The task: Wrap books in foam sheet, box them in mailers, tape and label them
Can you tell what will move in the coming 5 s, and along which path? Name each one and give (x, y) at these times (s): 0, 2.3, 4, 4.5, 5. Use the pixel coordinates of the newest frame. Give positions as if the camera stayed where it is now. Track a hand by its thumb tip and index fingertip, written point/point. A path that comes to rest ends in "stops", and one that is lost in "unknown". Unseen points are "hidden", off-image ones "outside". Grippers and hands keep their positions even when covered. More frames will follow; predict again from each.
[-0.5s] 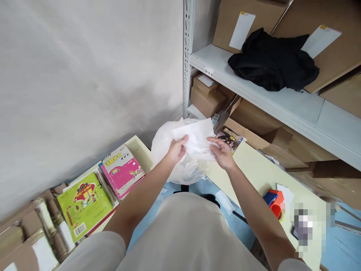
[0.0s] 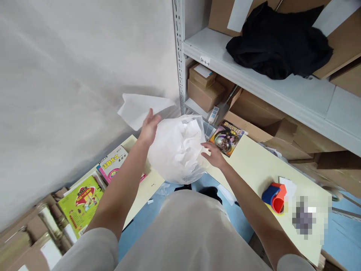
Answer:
white foam sheet: hidden (248, 177) (226, 168) stops
book with dark fantasy cover: (227, 138) (227, 138) (228, 136) (236, 135) (259, 156)
right hand: (201, 154)/(199, 144) (278, 186)/(273, 179) (229, 147)/(231, 144) (240, 142)/(240, 143) (266, 170)/(261, 165)

